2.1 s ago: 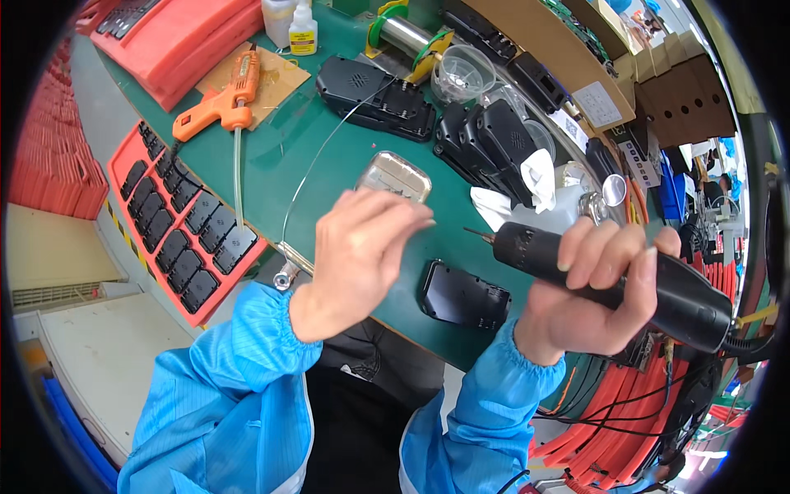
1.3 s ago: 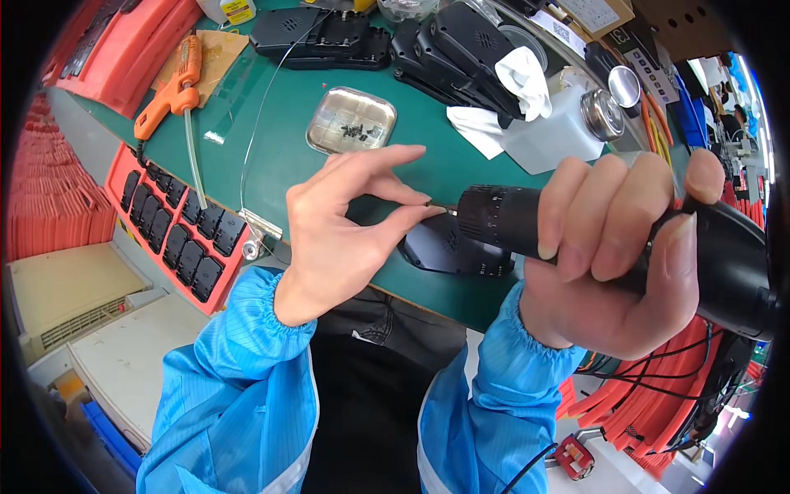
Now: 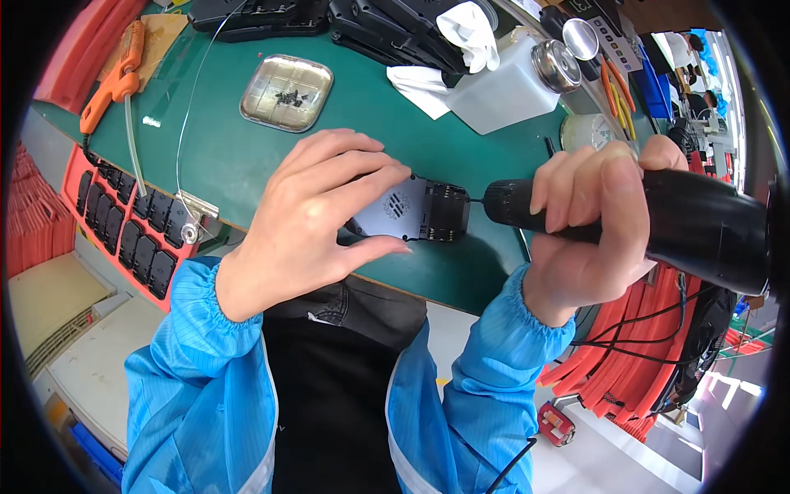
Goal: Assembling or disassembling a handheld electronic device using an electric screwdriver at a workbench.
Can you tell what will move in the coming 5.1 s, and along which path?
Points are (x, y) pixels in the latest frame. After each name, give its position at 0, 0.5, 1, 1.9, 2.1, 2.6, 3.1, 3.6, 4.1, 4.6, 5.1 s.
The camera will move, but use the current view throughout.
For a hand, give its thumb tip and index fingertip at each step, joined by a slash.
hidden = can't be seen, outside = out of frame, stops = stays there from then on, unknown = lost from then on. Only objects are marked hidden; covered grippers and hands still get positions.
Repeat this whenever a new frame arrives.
black electric screwdriver: (630, 220) (634, 227) outside (517, 184) (532, 200) (503, 196) (529, 229) (515, 242) (512, 249) (597, 295) (588, 276)
black handheld electronic device: (405, 207) (402, 213) (396, 208) (377, 213) (377, 213) (377, 213) (377, 213) (377, 213) (377, 213) (400, 210) (407, 211)
left hand: (390, 248)/(402, 174) (391, 245)/(409, 173) (390, 249)/(415, 176) (360, 184)/(344, 155) (354, 184)/(345, 164) (351, 187)/(344, 171) (361, 200)/(359, 183) (361, 203)/(352, 187) (364, 213)/(352, 190) (379, 251)/(407, 176) (378, 250)/(408, 177)
right hand: (623, 160)/(638, 131) (662, 211)/(676, 150) outside (735, 231)/(713, 135) (734, 253)/(721, 156) (715, 242)/(705, 130) (694, 282)/(696, 158) (691, 291)/(696, 169) (681, 314)/(696, 194) (656, 319)/(680, 249) (625, 265)/(648, 213)

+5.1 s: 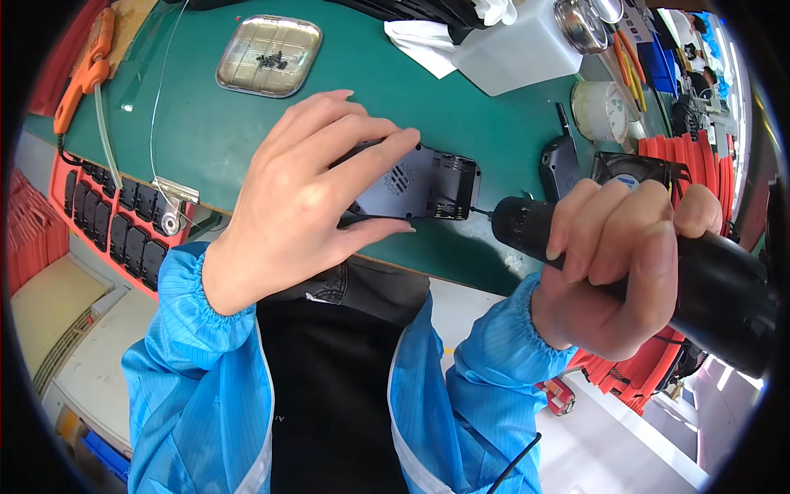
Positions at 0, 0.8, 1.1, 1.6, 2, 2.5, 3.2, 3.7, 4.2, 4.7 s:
black electric screwdriver: (636, 266) (650, 91) stops
black handheld electronic device: (410, 180) (406, 184) (416, 220) (415, 210) (414, 226) (349, 150) (35, 247) (68, 190) (67, 174) (59, 187)
left hand: (378, 224)/(409, 142) (391, 237)/(403, 136) (424, 291)/(405, 166) (338, 182)/(342, 151) (377, 218)/(382, 158) (333, 167)/(345, 71) (39, 237)/(51, 214) (80, 199)/(65, 195) (75, 186)/(69, 174) unknown
right hand: (665, 251)/(687, 194) (625, 151)/(684, 158) (424, 253)/(482, 195) (433, 270)/(484, 238) (449, 249)/(481, 221) (366, 268)/(372, 265) (349, 232)/(352, 227) (368, 217)/(371, 215) (373, 209)/(380, 206) (341, 268)/(346, 260)

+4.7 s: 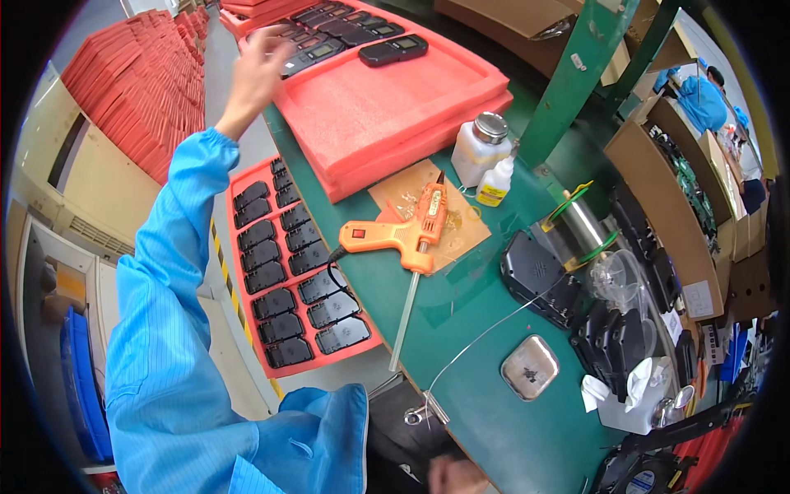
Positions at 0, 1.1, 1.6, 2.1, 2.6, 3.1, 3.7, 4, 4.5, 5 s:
black handheld electronic device: (393, 51) (442, 328) (510, 453) (539, 477) (537, 473) (531, 473) (562, 493) outside outside outside
green wired battery test pack: hidden hidden outside (518, 469) hidden hidden hidden hidden hidden hidden
left hand: (294, 50)/(283, 37) (471, 376)/(478, 276) (494, 464)/(535, 419) outside/(558, 444) outside/(566, 445) outside/(567, 450) outside/(577, 452) outside/(574, 456) outside/(573, 456) outside/(539, 479)
right hand: (446, 468)/(453, 465) (457, 461)/(467, 457) outside (499, 478)/(526, 468) (496, 493)/(518, 479) (495, 490)/(525, 472) outside/(551, 467) outside/(549, 471) outside/(544, 472) outside/(487, 488)

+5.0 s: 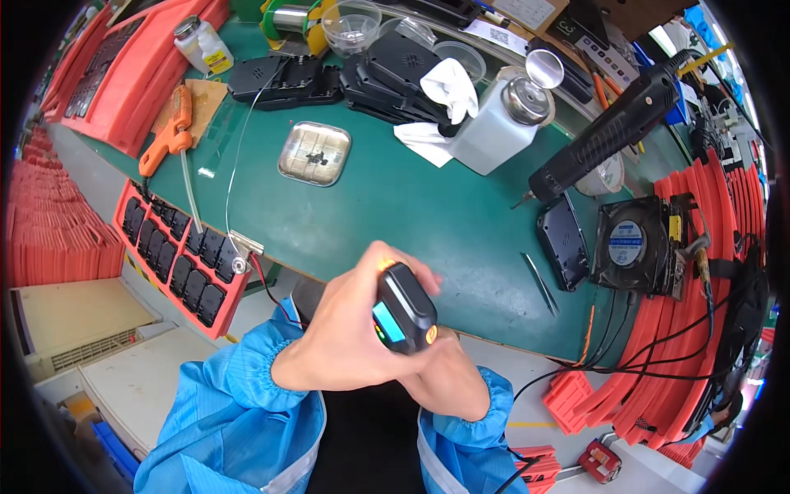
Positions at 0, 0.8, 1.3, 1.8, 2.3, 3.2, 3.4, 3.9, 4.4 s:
black electric screwdriver: (607, 132) (607, 132) (607, 132) (646, 266) (621, 264) (608, 268) (610, 271) (592, 319) (595, 322)
black handheld electronic device: (402, 309) (409, 250) (428, 257) stops
left hand: (441, 355)/(418, 277) (447, 314)/(425, 193) (425, 288)/(441, 229) (423, 292)/(442, 229) (420, 292)/(440, 228) (418, 293)/(440, 228) (431, 293)/(447, 234) (360, 202)/(358, 192) (410, 279)/(428, 215)
right hand: (374, 365)/(379, 319) (463, 324)/(462, 319) (580, 304)/(597, 265) (693, 272)/(675, 180) (714, 334)/(644, 163) (593, 218)/(615, 201) (611, 235)/(623, 189) (653, 340)/(670, 258) (614, 318)/(638, 263)

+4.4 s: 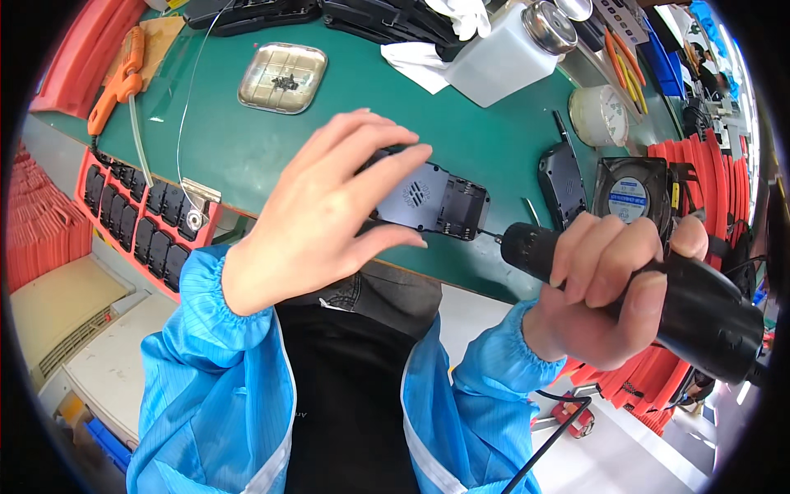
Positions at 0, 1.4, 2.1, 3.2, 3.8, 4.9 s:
black electric screwdriver: (632, 290) (644, 289) (603, 162) (627, 242) (626, 293) (503, 319)
left hand: (397, 225)/(423, 149) (385, 185)/(389, 161) (414, 237)/(426, 160) (420, 209)/(420, 163) (271, 80)/(270, 60) (404, 239)/(436, 165)
right hand: (655, 289)/(678, 229) (726, 311)/(737, 201) (612, 99)/(618, 53) (696, 212)/(697, 97) (674, 288)/(704, 170) (590, 329)/(644, 237)

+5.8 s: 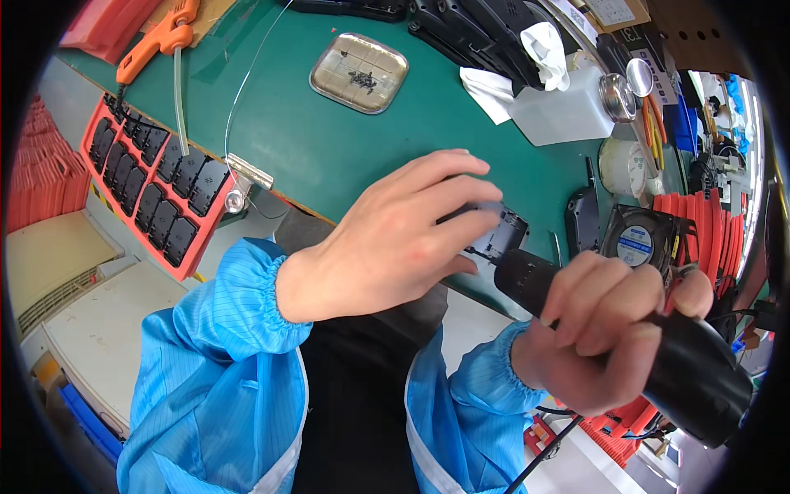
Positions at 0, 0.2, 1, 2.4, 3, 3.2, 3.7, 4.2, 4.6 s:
black electric screwdriver: (623, 336) (635, 338) (658, 202) (626, 206) (645, 286) (640, 306) (616, 312) (608, 304) (607, 313)
black handheld electronic device: (481, 225) (481, 225) (481, 225) (472, 219) (473, 218) (473, 218) (476, 219) (472, 213) (471, 210)
left hand: (453, 264)/(491, 218) (451, 251)/(463, 231) (426, 244)/(458, 201) (436, 246)/(462, 208) (439, 215)/(447, 189) (402, 161)/(409, 141) (418, 239)/(481, 181) (426, 234)/(483, 189) (430, 231)/(486, 193)
right hand: (652, 342)/(684, 282) (679, 368)/(717, 292) (706, 223)/(708, 164) (622, 120)/(647, 85) (726, 316)/(744, 225) (706, 334)/(737, 246) (630, 319)/(679, 226) (614, 308)/(661, 224) (568, 272)/(624, 245)

